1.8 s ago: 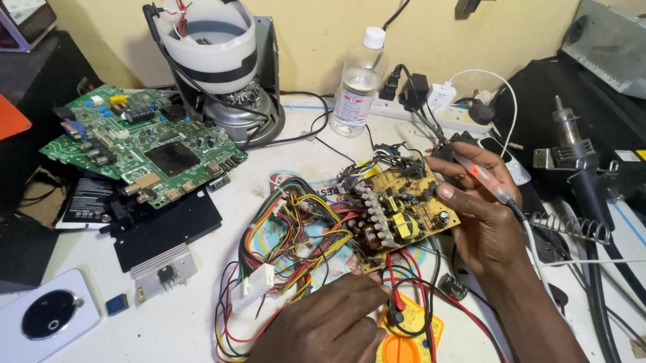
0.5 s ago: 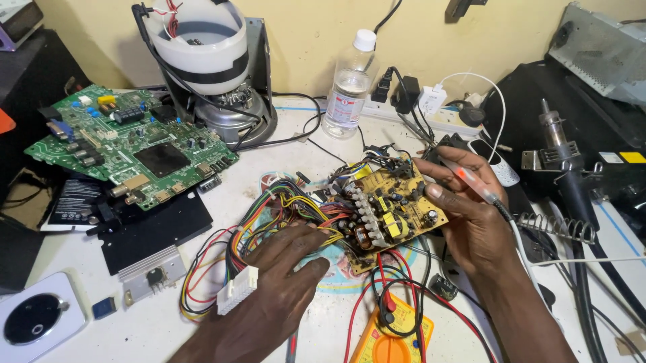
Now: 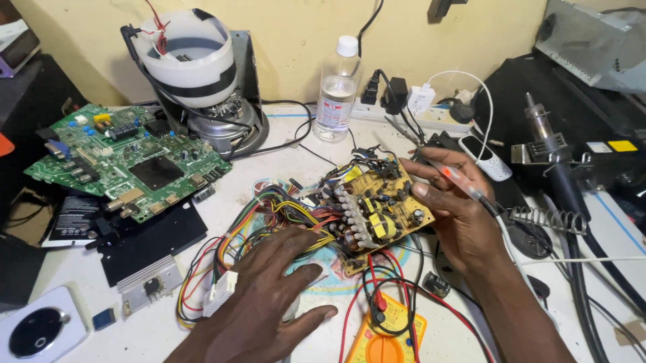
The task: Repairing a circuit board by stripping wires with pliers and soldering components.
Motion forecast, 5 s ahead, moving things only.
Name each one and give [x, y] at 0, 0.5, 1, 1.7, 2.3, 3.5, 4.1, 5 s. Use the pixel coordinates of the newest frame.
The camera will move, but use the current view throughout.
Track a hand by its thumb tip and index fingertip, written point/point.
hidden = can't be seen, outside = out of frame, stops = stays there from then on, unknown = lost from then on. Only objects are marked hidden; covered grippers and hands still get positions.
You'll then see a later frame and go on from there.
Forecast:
yellow power supply board with wire bundle: [380, 210] [379, 209] [393, 206] [386, 208] [387, 205] [343, 192] [332, 191] [329, 184]
soldering iron with clear handle: [454, 176] [461, 179] [458, 178] [446, 172] [450, 172] [394, 194] [372, 193] [444, 181]
left hand: [334, 311]/[319, 276] [355, 264]/[354, 258] [394, 206]/[401, 187] [400, 236]/[395, 188] [385, 236]/[390, 182] [345, 228]/[363, 148] [325, 219]/[347, 146] [382, 208]/[399, 200]
right hand: [414, 194]/[423, 158] [415, 191]/[425, 159] [415, 190]/[423, 158] [415, 190]/[424, 157] [417, 185]/[424, 158] [375, 211]/[374, 191] [370, 221]/[359, 187] [397, 209]/[424, 175]

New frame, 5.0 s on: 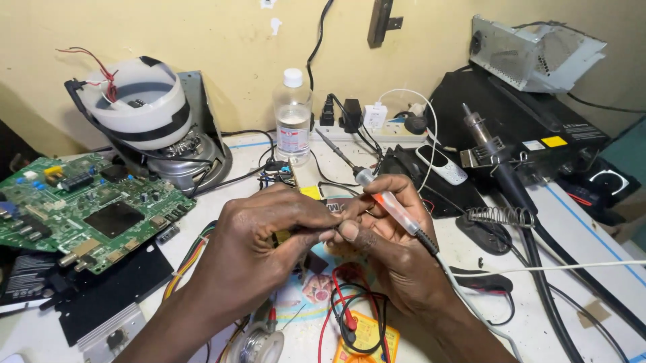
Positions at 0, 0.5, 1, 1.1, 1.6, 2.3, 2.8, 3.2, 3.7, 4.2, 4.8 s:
soldering iron with clear handle: [384, 199] [459, 269] outside outside [609, 259] [536, 237] stops
black needle-nose pliers: hidden [354, 230] [354, 230] [354, 230] [354, 230] [354, 230] [351, 225] [354, 212] [419, 183] [402, 201] [426, 203]
thin black wire: [338, 224] [341, 228] [348, 229] [348, 229] [344, 222] [337, 216] [335, 213] [341, 209] [345, 212] [347, 219] [359, 229]
left hand: [329, 231]/[342, 223] [327, 226]/[329, 226] [332, 229]/[332, 226] [331, 230]/[330, 225] [330, 227]/[323, 229] [325, 214]/[317, 210] [321, 215]/[345, 204] [329, 213]/[344, 203] [334, 211]/[346, 201] [341, 214]/[347, 207] [352, 230]/[348, 230]
right hand: [346, 230]/[371, 193] [483, 285]/[438, 234] outside outside [628, 242]/[609, 246] [415, 316]/[431, 324] [355, 242]/[365, 227] [357, 222]/[363, 216] [407, 192]/[411, 194] [380, 213]/[372, 219] [366, 231]/[413, 250]

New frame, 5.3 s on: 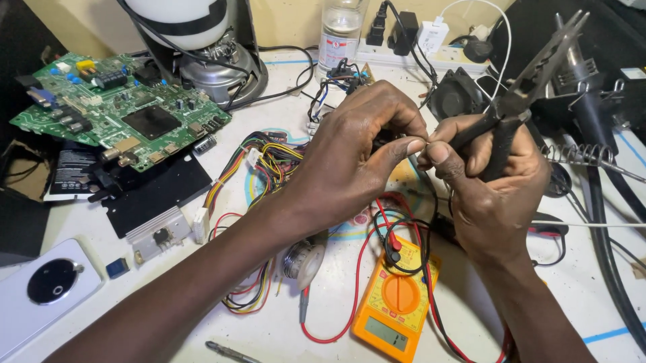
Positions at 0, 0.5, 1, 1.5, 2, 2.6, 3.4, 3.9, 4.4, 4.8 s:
black needle-nose pliers: [512, 106] [528, 102] [515, 112] [454, 129] [430, 140] [432, 144] [439, 140] [442, 140] [447, 132] [439, 133]
thin black wire: [427, 142] [435, 143] [428, 121] [422, 106] [407, 97] [404, 103] [406, 99] [408, 102] stops
left hand: [419, 136]/[417, 140] [436, 144]/[428, 139] [413, 113]/[408, 114] [408, 114]/[393, 100] [399, 106]/[388, 79] [396, 106]/[388, 85] [397, 110]/[391, 91] [403, 107]/[395, 92] [399, 107]/[402, 88] [404, 112]/[401, 91]
right hand: [434, 146]/[484, 170] [443, 144]/[488, 165] [460, 137]/[457, 155] [427, 145]/[429, 174] [414, 155]/[422, 170] [420, 156]/[432, 175] [445, 166]/[460, 178] [453, 166]/[459, 170] [432, 147]/[431, 152] [435, 155]/[436, 154]

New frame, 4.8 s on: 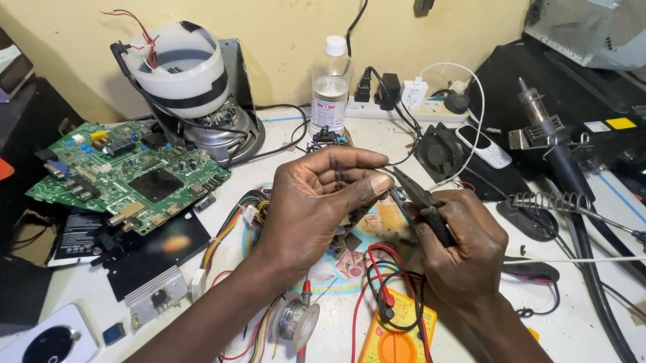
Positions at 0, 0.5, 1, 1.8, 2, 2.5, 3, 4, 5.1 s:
black needle-nose pliers: [422, 200] [425, 203] [424, 200] [434, 189] [448, 181] [460, 135] [471, 151] [408, 183] [407, 186]
thin black wire: [394, 176] [391, 178] [388, 177] [392, 177] [395, 177] [386, 174] [394, 180] [368, 164] [369, 165]
left hand: [387, 185]/[385, 165] [388, 186]/[388, 171] [387, 184]/[386, 172] [379, 175]/[389, 162] [382, 177]/[380, 163] [382, 182]/[384, 168] [386, 185]/[391, 182] [361, 164]/[360, 163] [363, 162]/[355, 164]
right hand: [422, 214]/[423, 214] [434, 218]/[440, 222] [444, 219]/[445, 224] [421, 194]/[432, 210] [422, 188]/[437, 219] [391, 176]/[438, 194] [403, 178]/[424, 177] [423, 196]/[426, 203] [425, 204]/[436, 215]

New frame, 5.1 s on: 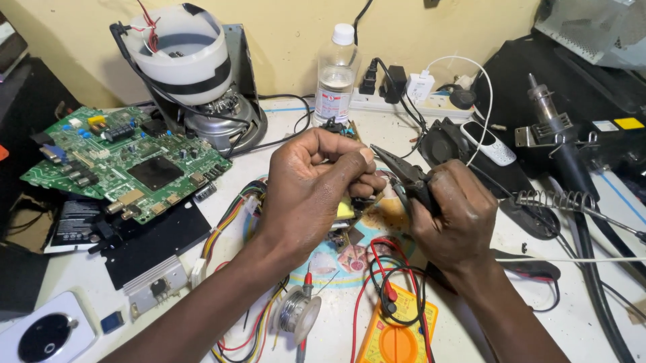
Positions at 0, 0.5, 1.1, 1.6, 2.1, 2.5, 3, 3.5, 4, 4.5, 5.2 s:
black needle-nose pliers: [413, 177] [415, 175] [415, 178] [398, 195] [401, 211] [390, 205] [453, 149] [426, 173] [424, 176] [424, 175] [394, 183]
thin black wire: [374, 155] [378, 156] [382, 158] [391, 164] [403, 170] [397, 166] [401, 165] [384, 153] [382, 153] [383, 153] [368, 151]
left hand: [369, 152]/[360, 154] [369, 146]/[374, 157] [369, 156]/[381, 162] [385, 163]/[382, 159] [396, 175]/[399, 175] [388, 167]/[384, 171] [374, 156]/[373, 170] [371, 158]/[375, 167] [372, 157]/[374, 167] [372, 156]/[374, 165] [362, 158]/[349, 159]
right hand: [428, 196]/[440, 208] [433, 192]/[443, 208] [431, 199]/[438, 205] [385, 197]/[405, 200] [409, 172]/[411, 177] [384, 218]/[399, 210] [430, 161]/[447, 196] [423, 186]/[422, 190] [421, 187]/[421, 194] [419, 186]/[423, 195] [387, 199]/[396, 223]

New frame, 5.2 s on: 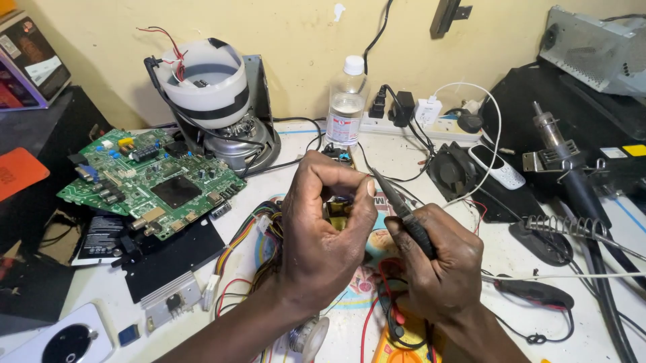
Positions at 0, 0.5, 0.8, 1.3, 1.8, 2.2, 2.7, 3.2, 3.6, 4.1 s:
black needle-nose pliers: [401, 209] [393, 212] [403, 203] [410, 202] [430, 200] [437, 208] [433, 208] [427, 197] [431, 201] [436, 203]
thin black wire: [376, 178] [375, 176] [380, 172] [377, 178] [390, 188] [393, 197] [387, 195] [386, 190] [390, 179] [394, 182]
left hand: [369, 185]/[358, 186] [368, 180]/[359, 176] [370, 171]/[371, 163] [368, 171]/[363, 152] [380, 187]/[381, 162] [386, 199]/[384, 169] [383, 199]/[369, 169] [379, 189]/[392, 167] [379, 178]/[385, 166] [383, 185]/[392, 176]
right hand: [394, 223]/[403, 246] [384, 229]/[390, 258] [393, 217]/[396, 248] [401, 214]/[398, 218] [442, 215]/[445, 215] [449, 216]/[460, 223] [453, 224]/[472, 235] [445, 208]/[442, 207] [447, 209]/[448, 217] [452, 206]/[453, 216]

